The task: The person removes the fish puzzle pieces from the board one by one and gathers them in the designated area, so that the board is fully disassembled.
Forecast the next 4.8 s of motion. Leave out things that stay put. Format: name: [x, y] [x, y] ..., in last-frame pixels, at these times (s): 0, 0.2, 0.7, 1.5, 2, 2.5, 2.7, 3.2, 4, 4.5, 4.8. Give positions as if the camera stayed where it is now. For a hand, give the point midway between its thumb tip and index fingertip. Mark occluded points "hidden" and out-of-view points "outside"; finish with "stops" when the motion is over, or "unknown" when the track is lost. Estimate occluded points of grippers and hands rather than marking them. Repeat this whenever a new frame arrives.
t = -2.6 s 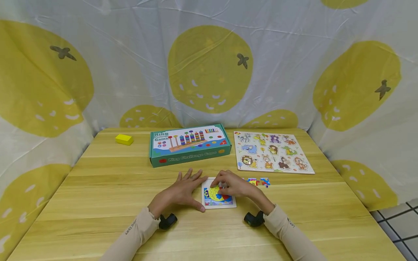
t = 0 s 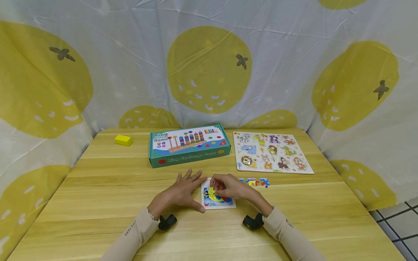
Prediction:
blue and yellow fish tail puzzle piece: [208, 193] [208, 193] [209, 192] [212, 188] [227, 187] [240, 189] [242, 192] [243, 193] stops
right hand: [208, 192] [208, 191] [209, 191] [212, 187] [227, 186] [240, 188] [242, 191] [243, 193] [243, 194] [243, 193] [239, 188]

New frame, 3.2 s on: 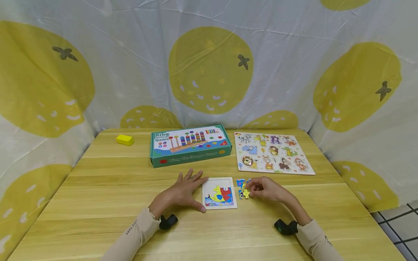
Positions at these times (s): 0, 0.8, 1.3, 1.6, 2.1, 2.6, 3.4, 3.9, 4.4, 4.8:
right hand: [244, 194] [244, 194] [244, 193] [240, 189] [223, 184] [216, 188] stops

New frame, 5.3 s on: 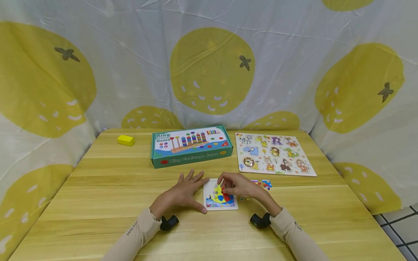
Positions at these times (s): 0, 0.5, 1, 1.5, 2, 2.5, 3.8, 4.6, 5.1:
yellow fish body puzzle piece: [219, 192] [220, 192] [220, 191] [229, 190] [242, 189] [254, 191] [258, 196] stops
right hand: [215, 189] [215, 189] [215, 187] [226, 186] [239, 188] [252, 189] [256, 192] [250, 188] [228, 189]

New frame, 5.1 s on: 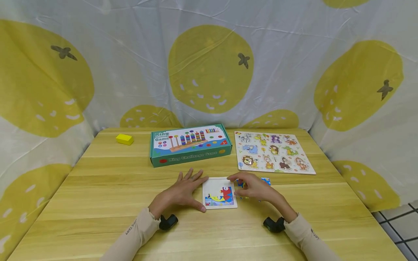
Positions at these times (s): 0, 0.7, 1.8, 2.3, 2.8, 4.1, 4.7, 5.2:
red fish head puzzle piece: [227, 191] [227, 191] [226, 191] [227, 190] [238, 186] [270, 190] stops
right hand: [227, 187] [223, 190] [222, 193] [223, 191] [234, 187] [267, 192] stops

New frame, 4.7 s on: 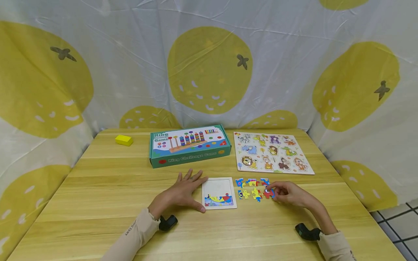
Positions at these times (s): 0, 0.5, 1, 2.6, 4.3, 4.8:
right hand: [267, 194] [267, 195] [266, 193] [212, 198] [209, 198] [206, 198]

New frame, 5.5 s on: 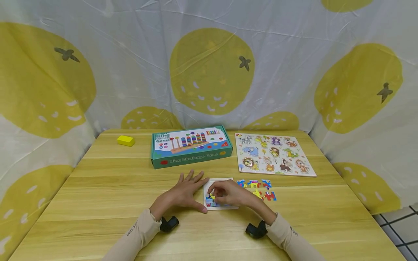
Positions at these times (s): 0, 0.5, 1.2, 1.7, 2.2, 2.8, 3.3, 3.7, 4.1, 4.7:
blue corner puzzle piece with pink coral: [210, 202] [214, 200] [238, 199] [247, 203] [249, 207] stops
right hand: [207, 199] [210, 196] [233, 196] [243, 200] [246, 206] [245, 207] [245, 207] [243, 203] [236, 198] [221, 199]

